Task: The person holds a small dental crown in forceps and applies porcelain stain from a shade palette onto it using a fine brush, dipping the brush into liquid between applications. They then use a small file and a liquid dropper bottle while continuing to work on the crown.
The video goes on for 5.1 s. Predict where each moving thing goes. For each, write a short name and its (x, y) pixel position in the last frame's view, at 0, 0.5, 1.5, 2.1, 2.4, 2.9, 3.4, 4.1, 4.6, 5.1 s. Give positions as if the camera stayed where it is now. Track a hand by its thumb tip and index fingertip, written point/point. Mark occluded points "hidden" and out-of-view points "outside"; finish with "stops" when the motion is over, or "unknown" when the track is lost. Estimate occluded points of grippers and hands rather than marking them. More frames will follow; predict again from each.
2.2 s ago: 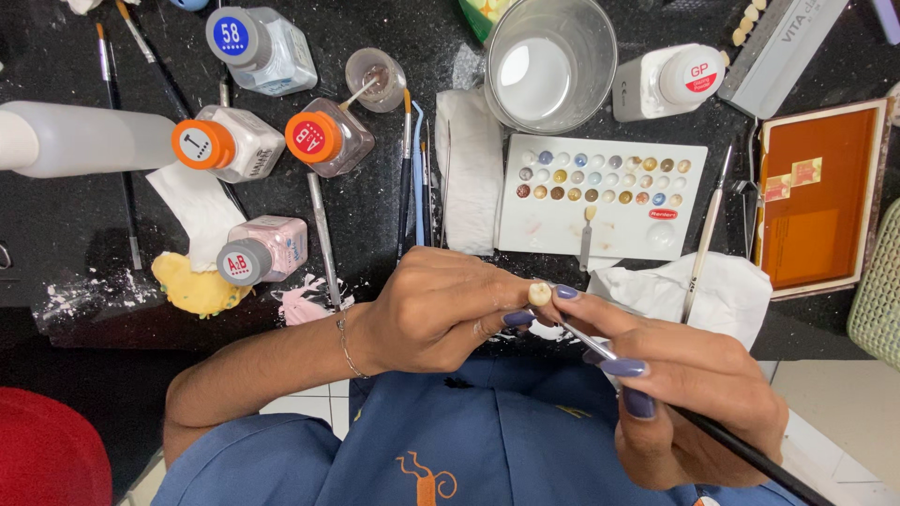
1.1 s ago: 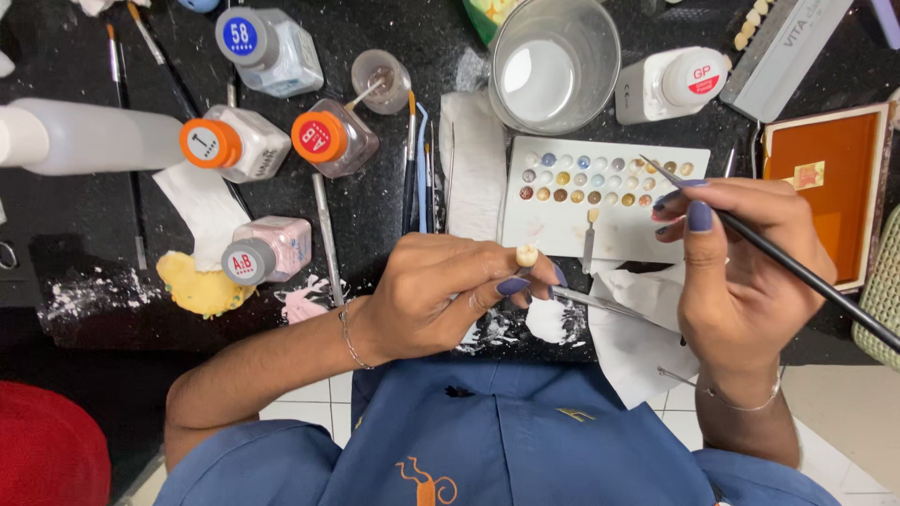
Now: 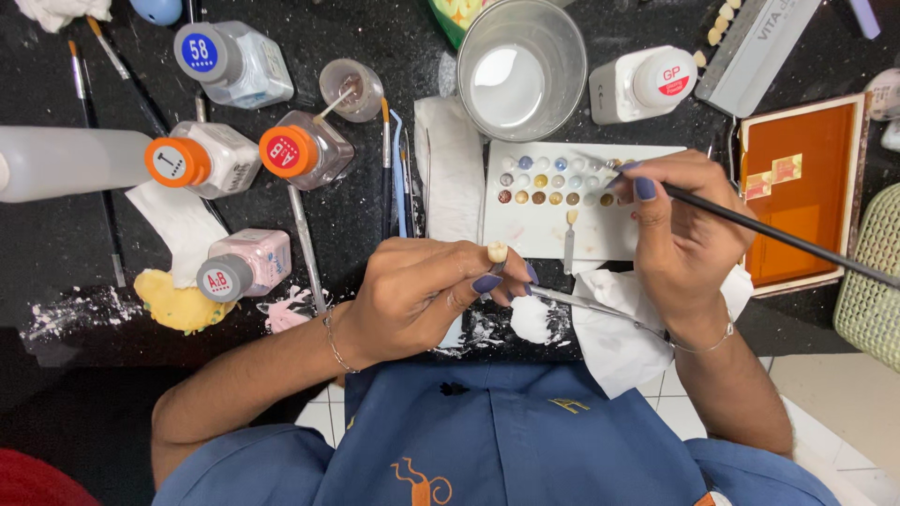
small ivory dental crown: (498, 253) (501, 247) (498, 247) (497, 230) (498, 233) (508, 276) (520, 286) (527, 294) stops
steel ring-handled forceps: (498, 271) (501, 267) (498, 270) (502, 283) (503, 289) (516, 306) (535, 319) (539, 329) stops
fine brush with long black handle: (745, 222) (725, 220) (714, 237) (707, 238) (719, 237) (693, 386) (658, 403) (657, 414) stops
left hand: (483, 275)/(512, 267) (491, 271)/(512, 263) (494, 280)/(503, 272) (497, 270)/(504, 260) (502, 275)/(513, 260) (510, 316)/(522, 304) (521, 322)/(529, 297) stops
right hand: (639, 180)/(642, 181) (613, 183)/(626, 186) (612, 187)/(630, 193) (614, 182)/(611, 181) (630, 177)/(626, 180) (650, 354)/(653, 322) (603, 385)/(605, 357) (596, 389)/(622, 350) (616, 388)/(653, 351) (627, 398)/(647, 361)

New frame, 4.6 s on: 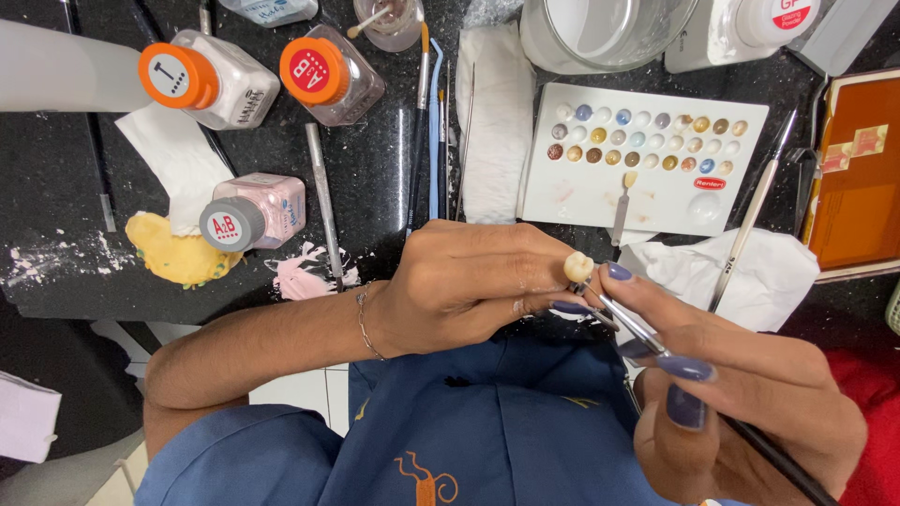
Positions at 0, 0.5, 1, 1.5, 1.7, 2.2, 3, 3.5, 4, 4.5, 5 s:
small ivory dental crown: (578, 267) (576, 270) (580, 226) (561, 208) (557, 207) (561, 210) (560, 218) (568, 208) (574, 196) stops
steel ring-handled forceps: (591, 308) (591, 310) (592, 306) (588, 291) (587, 287) (589, 288) (584, 289) (579, 288) stops
fine brush with long black handle: (723, 412) (717, 410) (719, 374) (708, 369) (698, 368) (695, 366) (696, 369) (722, 373) (699, 361) (713, 364) (706, 365)
left hand: (568, 305)/(588, 278) (569, 297)/(593, 273) (558, 277)/(583, 263) (553, 260)/(571, 246) (553, 261)/(566, 252) (551, 261)/(572, 251) (555, 263)/(574, 252) (544, 255)/(573, 257) (549, 251)/(580, 253) stops
right hand: (678, 378)/(727, 339) (681, 389)/(705, 350) (675, 349)/(704, 320) (662, 334)/(689, 291) (657, 349)/(675, 301) (633, 299)/(654, 251) (642, 320)/(656, 271) (677, 344)/(705, 304) (649, 321)/(679, 290) (650, 324)/(687, 294) (649, 310)/(679, 267)

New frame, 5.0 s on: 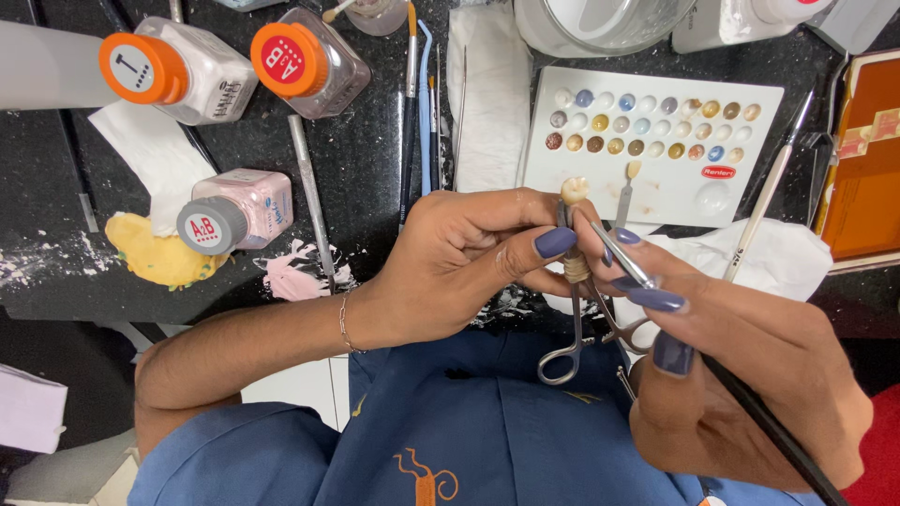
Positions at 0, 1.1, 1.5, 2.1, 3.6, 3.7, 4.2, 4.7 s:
small ivory dental crown: (575, 190) (587, 206) (586, 211) (591, 213) (591, 249) (592, 245) (589, 225) (590, 227)
steel ring-handled forceps: (577, 277) (556, 295) (556, 295) (558, 297) hidden hidden (515, 250) (515, 254)
fine brush with long black handle: (713, 364) (739, 378) (739, 373) (748, 371) (713, 397) (721, 401) (701, 385) (703, 389)
left hand: (547, 243)/(585, 246) (545, 244)/(594, 244) (548, 250)/(594, 248) (548, 250)/(598, 237) (567, 276)/(569, 242) (578, 267)/(581, 236) (575, 249)/(571, 215) (575, 255)/(575, 221)
right hand: (652, 306)/(685, 261) (684, 338)/(711, 314) (683, 338)/(711, 308) (711, 337)/(723, 325) (636, 379)/(659, 357) (630, 400)/(647, 369) (687, 389)/(699, 369) (683, 398)/(703, 378)

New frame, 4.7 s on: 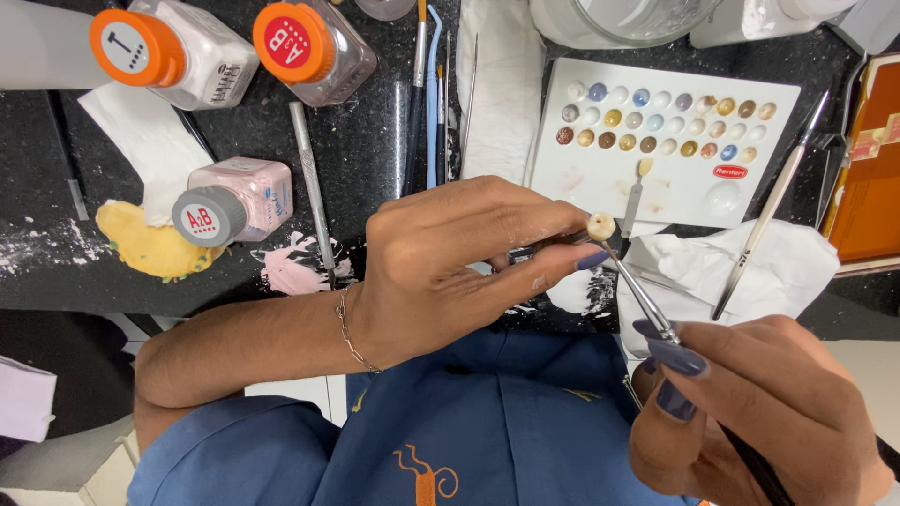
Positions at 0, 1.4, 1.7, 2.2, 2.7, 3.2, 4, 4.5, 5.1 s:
small ivory dental crown: (600, 226) (606, 254) (604, 248) (604, 246) (592, 208) (589, 205) (589, 199) (605, 255) (601, 287)
steel ring-handled forceps: (523, 253) hidden hidden hidden (561, 243) (548, 241) (571, 231) (564, 223) (555, 211)
fine brush with long black handle: (703, 389) (718, 408) (721, 408) (722, 416) (707, 390) (689, 390) (709, 407) (732, 420) (720, 419)
left hand: (585, 255)/(586, 220) (569, 270)/(580, 244) (575, 262)/(586, 238) (581, 266)/(581, 240) (582, 255)/(583, 216) (581, 251)/(577, 216) (579, 247)/(579, 212) (583, 280)/(587, 258) (575, 281)/(599, 259)
right hand: (683, 397)/(704, 378) (660, 398)/(682, 388) (679, 395)/(723, 380) (666, 383)/(722, 368) (677, 378)/(721, 355) (647, 343)/(681, 331) (624, 368)/(672, 325) (676, 372)/(729, 347) (689, 415)/(705, 408)

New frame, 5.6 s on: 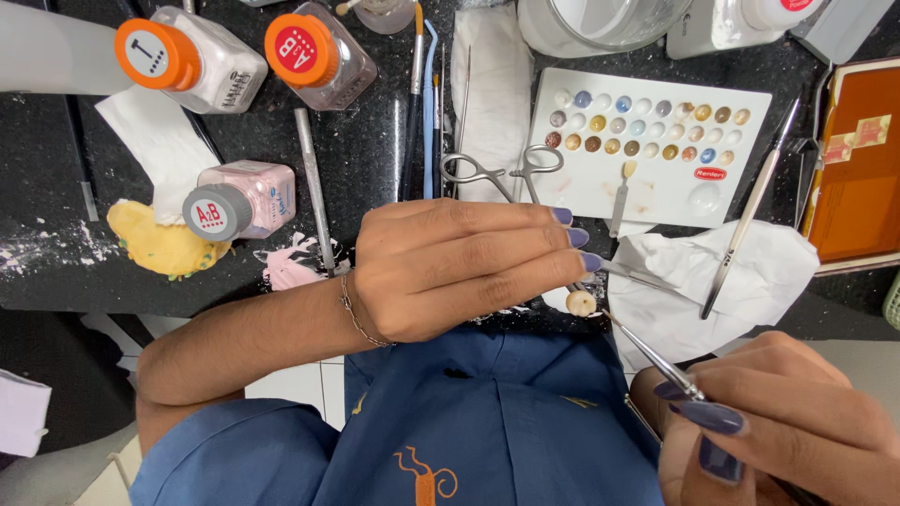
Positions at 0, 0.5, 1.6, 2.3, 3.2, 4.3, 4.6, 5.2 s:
small ivory dental crown: (581, 302) (579, 301) (527, 123) (549, 27) (578, 57) (566, 160) (562, 192) (620, 339)
steel ring-handled forceps: (529, 198) (529, 198) (485, 235) (446, 160) (486, 191) (393, 180) (537, 229) (515, 266)
fine brush with long black handle: (703, 403) (707, 404) (798, 199) stops
silver metal-handled scalpel: (644, 278) (644, 278) (644, 278) (644, 278) (611, 256) (822, 275) (804, 266) (801, 455)
left hand: (545, 268)/(581, 257) (540, 266)/(580, 261) (502, 170)/(534, 168) (461, 92)/(498, 117) (506, 137)/(542, 148) (378, 114)/(438, 127) (526, 258)/(547, 230) (552, 295)/(603, 282)
right hand: (693, 400)/(702, 395) (695, 413)/(725, 401) (847, 246)/(836, 213) (725, 243)/(712, 227) (625, 275)/(642, 265) (792, 279)/(851, 252) (744, 287)/(743, 267) (694, 415)/(756, 381)

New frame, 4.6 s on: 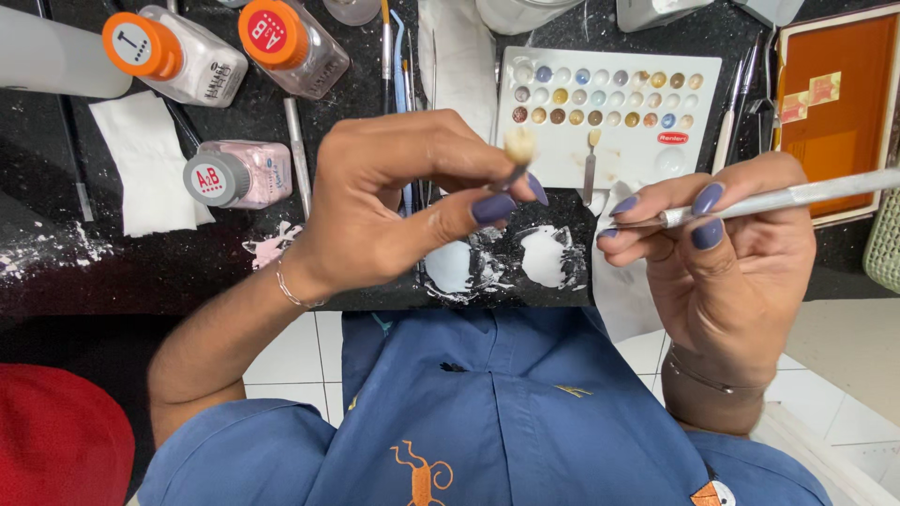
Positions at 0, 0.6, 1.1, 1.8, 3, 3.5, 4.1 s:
small ivory dental crown: (519, 145) (584, 279) (594, 256) (594, 258) (595, 257) (594, 256) (553, 199)
steel ring-handled forceps: (499, 183) (481, 219) (482, 212) (482, 212) (481, 213) (481, 212) (515, 205)
silver metal-handled scalpel: (759, 204) (761, 367) (762, 390) (761, 388) (758, 396) (755, 397) (754, 280)
left hand: (491, 211)/(510, 184) (521, 249)/(561, 222) (508, 228)/(558, 203) (509, 227)/(555, 203) (505, 227)/(554, 203) (497, 225)/(554, 201) (510, 223)/(528, 181)
right hand: (711, 236)/(710, 220) (666, 354)/(718, 309) (725, 402)/(705, 346) (726, 409)/(672, 345) (718, 402)/(685, 353) (727, 400)/(690, 353) (667, 249)/(718, 213)

